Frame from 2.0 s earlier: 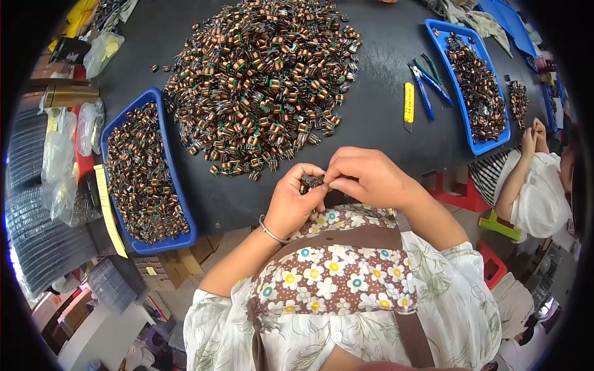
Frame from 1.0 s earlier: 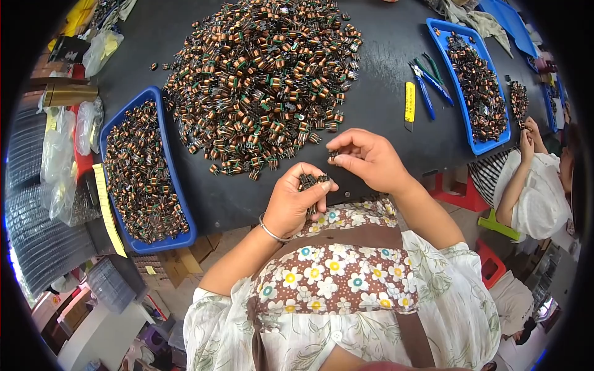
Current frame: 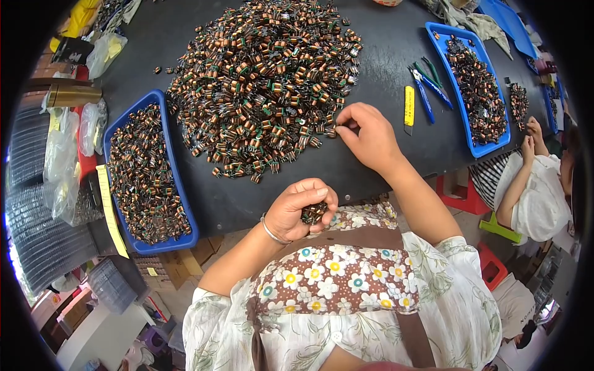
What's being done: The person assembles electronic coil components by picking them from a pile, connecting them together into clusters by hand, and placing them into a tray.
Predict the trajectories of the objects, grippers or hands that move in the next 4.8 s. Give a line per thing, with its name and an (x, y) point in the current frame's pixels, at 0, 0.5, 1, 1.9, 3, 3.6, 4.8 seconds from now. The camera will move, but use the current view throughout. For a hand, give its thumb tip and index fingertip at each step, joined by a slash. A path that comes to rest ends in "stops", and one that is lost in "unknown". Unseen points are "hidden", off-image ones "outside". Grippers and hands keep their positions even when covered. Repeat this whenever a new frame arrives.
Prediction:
cluster of copper coils: (314, 212) (308, 186) (306, 188) (255, 192) hidden hidden hidden
small copper coil: (338, 123) (323, 171) (320, 174) hidden hidden hidden hidden
left hand: (319, 188)/(328, 195) (320, 174)/(319, 169) (318, 179)/(316, 173) (256, 169)/(256, 164) (119, 170)/(109, 162) (101, 186)/(102, 174) (94, 179)/(98, 177)
right hand: (344, 125)/(344, 118) (334, 165)/(331, 160) (337, 159)/(327, 148) (324, 167)/(314, 151) (331, 99)/(321, 69) (341, 147)/(330, 131) (373, 151)/(371, 140)

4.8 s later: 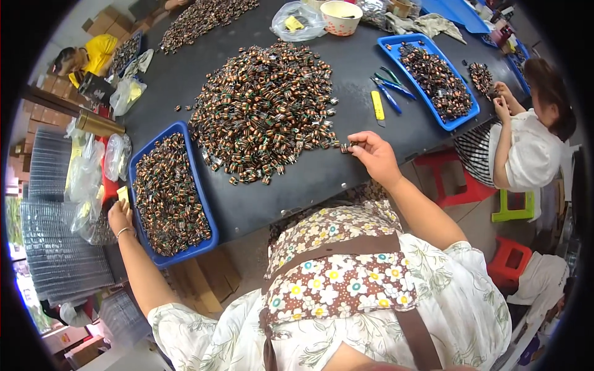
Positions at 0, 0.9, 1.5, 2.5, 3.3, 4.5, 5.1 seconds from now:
left hand: (119, 199)/(122, 198) (317, 196)/(318, 187) (301, 191)/(300, 187) (323, 170)/(318, 164) (315, 186)/(314, 183) (318, 178)/(314, 172) (319, 179)/(315, 175)
right hand: (354, 146)/(351, 138) (318, 194)/(328, 189) (336, 158)/(326, 143) (334, 154)/(328, 147) (328, 172)/(324, 166) (323, 174)/(319, 167) (335, 152)/(337, 147)

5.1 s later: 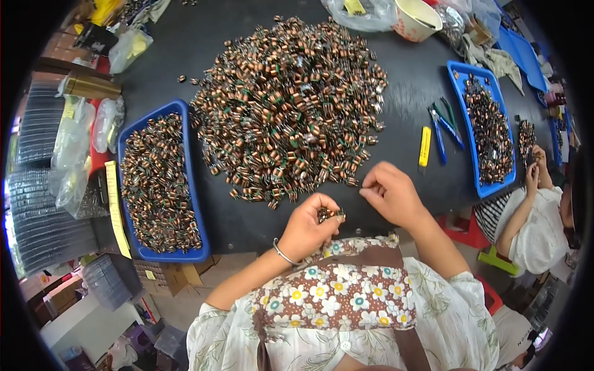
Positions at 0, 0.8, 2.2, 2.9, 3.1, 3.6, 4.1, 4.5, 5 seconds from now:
small copper coil: hidden hidden (363, 169) (353, 194) hidden hidden hidden hidden hidden
right hand: (366, 191)/(371, 186) (358, 201)/(353, 193) (360, 198)/(358, 192) (359, 201)/(355, 190) (353, 216)/(346, 211) (352, 190)/(348, 185) (350, 206)/(348, 202) (353, 176)/(350, 167) (350, 213)/(344, 203)

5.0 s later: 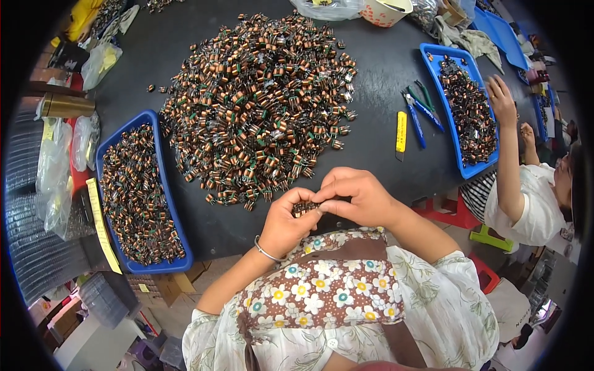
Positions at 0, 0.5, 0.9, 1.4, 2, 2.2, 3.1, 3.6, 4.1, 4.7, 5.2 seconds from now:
cluster of copper coils: (304, 208) (306, 205) (305, 209) (304, 205) (303, 230) (310, 231) (311, 211) (307, 210) (305, 209) (309, 209) (307, 225)
small copper coil: hidden hidden hidden hidden (358, 158) (358, 158) (358, 158) (358, 158) (327, 195) hidden hidden
small copper coil: hidden hidden hidden hidden hidden hidden hidden (342, 156) (342, 156) (339, 155) (329, 194)
left hand: (322, 209)/(318, 200) (317, 207)/(316, 199) (318, 211)/(316, 204) (319, 206)/(315, 200) (304, 202)/(315, 216) (313, 206)/(325, 217) (322, 212)/(320, 209) (324, 210)/(321, 203) (317, 210)/(313, 203) (319, 210)/(316, 202) (313, 226)/(316, 217)
right hand: (326, 207)/(319, 198) (362, 64)/(348, 53) (357, 114)/(355, 102) (342, 185)/(337, 175) (330, 210)/(325, 198) (342, 194)/(340, 189) (365, 146)/(370, 135) (335, 209)/(325, 203) (332, 199)/(332, 189) (348, 160)/(343, 154) (334, 198)/(324, 189)

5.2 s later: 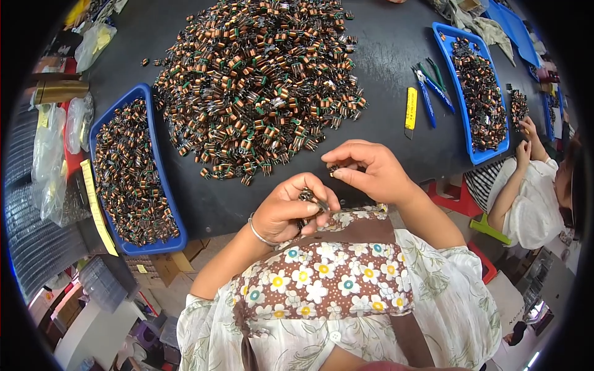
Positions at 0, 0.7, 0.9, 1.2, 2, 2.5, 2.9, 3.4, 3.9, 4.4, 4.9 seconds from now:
cluster of copper coils: (309, 202) (308, 220) (303, 208) (310, 191) (307, 188) (308, 187) (307, 199) (310, 209) (302, 203) (298, 191) (304, 187)
small copper coil: hidden hidden hidden hidden hidden (339, 116) (336, 154) (326, 195) hidden hidden hidden
left hand: (315, 204)/(319, 194) (317, 193)/(321, 208) (315, 188)/(320, 189) (327, 193)/(327, 180) (320, 187)/(319, 181) (319, 188)/(318, 181) (319, 192)/(319, 186) (314, 178)/(328, 187) (316, 184)/(317, 183) (314, 182)/(315, 173) (317, 187)/(312, 180)
right hand: (338, 174)/(328, 164) (361, 119)/(362, 108) (345, 148)/(345, 138) (334, 180)/(331, 167) (339, 184)/(328, 176) (344, 122)/(343, 110) (339, 157)/(339, 148) (339, 188)/(334, 177) (343, 141)/(341, 136) (334, 163)/(332, 153) (336, 133)/(332, 122)

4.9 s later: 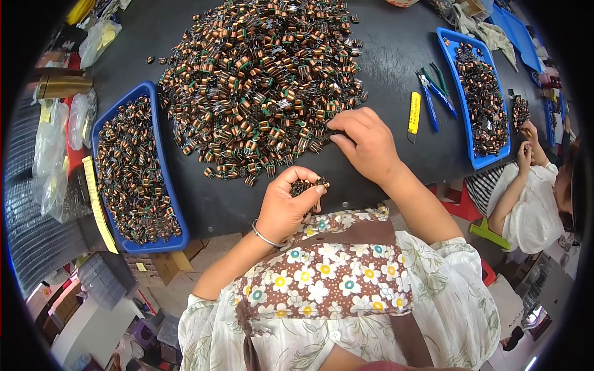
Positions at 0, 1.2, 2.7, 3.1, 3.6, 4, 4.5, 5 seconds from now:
cluster of copper coils: hidden hidden (323, 193) (319, 188) (314, 187) stops
left hand: (320, 189)/(316, 181) (312, 182)/(311, 177) (322, 197)/(325, 190) (319, 192)/(320, 185) (323, 191)/(320, 185) (319, 184)/(315, 177) (321, 187)/(319, 181) (321, 189)/(319, 181)
right hand: (339, 136)/(336, 124) (328, 155)/(321, 148) (357, 132)/(357, 124) (353, 143)/(348, 137) (343, 136)/(341, 127) (344, 156)/(338, 151) (372, 95)/(365, 85) (354, 155)/(352, 150)

